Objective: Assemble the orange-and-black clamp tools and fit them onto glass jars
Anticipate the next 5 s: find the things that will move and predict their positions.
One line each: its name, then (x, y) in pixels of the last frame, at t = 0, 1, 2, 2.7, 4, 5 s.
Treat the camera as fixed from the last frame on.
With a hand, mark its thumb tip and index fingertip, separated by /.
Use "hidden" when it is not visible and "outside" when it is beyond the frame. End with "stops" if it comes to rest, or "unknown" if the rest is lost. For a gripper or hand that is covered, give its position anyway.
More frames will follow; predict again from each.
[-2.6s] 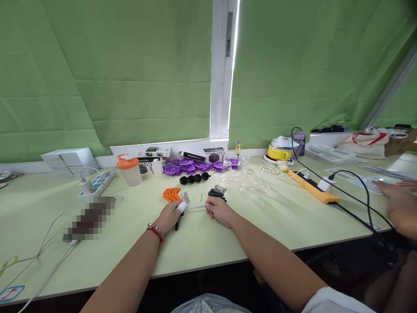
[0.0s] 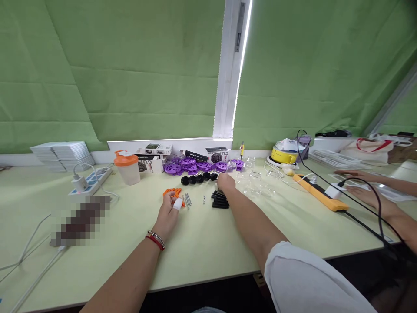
left hand: (181, 199)/(177, 192) (176, 198)/(172, 192) (157, 203)/(144, 201) (159, 206)/(145, 201) (155, 208)/(150, 199) (155, 207)/(150, 199)
right hand: (218, 182)/(219, 182) (221, 171)/(221, 175) (248, 192)/(264, 182) (245, 194)/(264, 186) (244, 195)/(258, 187) (243, 195)/(256, 186)

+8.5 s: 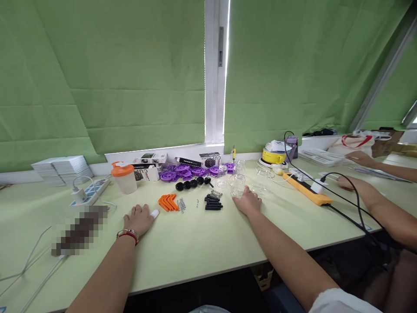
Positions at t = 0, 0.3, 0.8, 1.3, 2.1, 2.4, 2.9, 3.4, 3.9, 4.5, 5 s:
black plastic clamp handle: (213, 209) (213, 209) (213, 209) (213, 209) (213, 209) (213, 209) (211, 210) (195, 205) (189, 211) (194, 212) (194, 212)
left hand: (151, 214)/(147, 206) (151, 214)/(147, 207) (153, 212)/(147, 206) (153, 213)/(147, 207) (153, 214)/(147, 205) (151, 213)/(146, 205) (167, 204)/(165, 193) (197, 207)/(198, 204) (196, 210)/(194, 211) (200, 219)/(199, 215) (200, 220)/(199, 217)
right hand: (234, 196)/(246, 187) (234, 196)/(246, 187) (235, 197)/(247, 187) (235, 197)/(247, 188) (235, 195)/(251, 182) (228, 192)/(233, 183) (213, 212)/(212, 212) (201, 202)/(198, 203) (216, 197)/(211, 198) (216, 194)/(213, 194) (211, 196)/(209, 197)

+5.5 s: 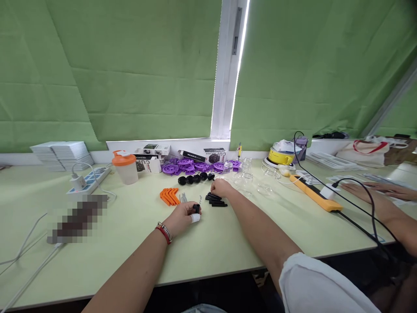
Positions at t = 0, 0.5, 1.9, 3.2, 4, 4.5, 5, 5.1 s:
black plastic clamp handle: (196, 209) (196, 208) (195, 209) (194, 209) (193, 210) (183, 218) stops
left hand: (204, 218)/(202, 215) (203, 217)/(201, 215) (204, 218)/(201, 215) (201, 218)/(200, 214) (199, 212)/(197, 209) (189, 213)/(184, 213) (187, 209)/(185, 209) (185, 208)/(184, 209)
right hand: (215, 193)/(212, 194) (201, 201)/(198, 204) (229, 197)/(223, 193) (199, 205)/(195, 202) (198, 206)/(194, 208) (207, 197)/(203, 195) (222, 190)/(220, 190) (221, 192)/(219, 191)

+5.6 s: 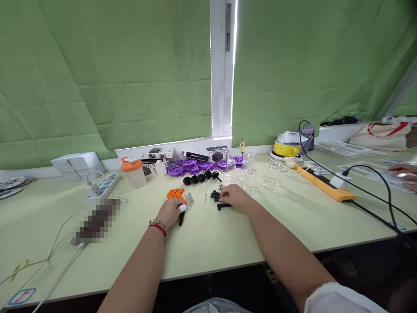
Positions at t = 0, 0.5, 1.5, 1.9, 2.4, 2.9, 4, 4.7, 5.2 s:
black plastic clamp handle: (223, 206) (223, 208) (203, 207) stops
right hand: (221, 200)/(222, 202) (226, 212)/(225, 208) (226, 188)/(221, 188) (224, 193)/(220, 195) (224, 189)/(221, 190) (220, 193)/(217, 193) (205, 202)/(203, 206) (228, 186)/(224, 186) (222, 182)/(216, 177)

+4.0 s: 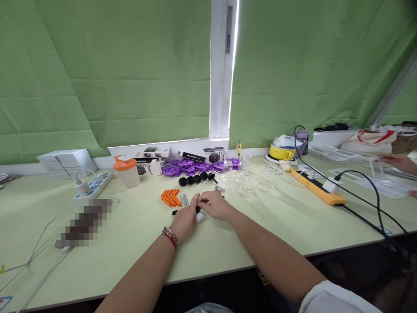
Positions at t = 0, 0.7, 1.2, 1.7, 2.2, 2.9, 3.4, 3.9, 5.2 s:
black plastic clamp handle: (175, 212) (175, 212) (175, 212) (175, 212) (175, 212) (175, 219) (175, 223) (175, 224) hidden
black plastic clamp handle: (197, 210) (199, 209) (199, 208) (197, 209) (197, 211) (201, 207) (185, 219) (179, 230) hidden
left hand: (199, 214)/(198, 195) (201, 213)/(199, 196) (201, 215)/(198, 197) (195, 217)/(197, 196) (194, 217)/(197, 195) (194, 214)/(193, 192) (179, 213)/(180, 215) (178, 213)/(180, 216) (189, 204)/(191, 202)
right hand: (200, 204)/(198, 208) (224, 188)/(220, 188) (218, 184)/(212, 178) (200, 204)/(195, 198) (200, 207)/(195, 205) (199, 209)/(197, 207) (189, 214)/(185, 213) (177, 227)/(178, 220) (220, 207)/(218, 202)

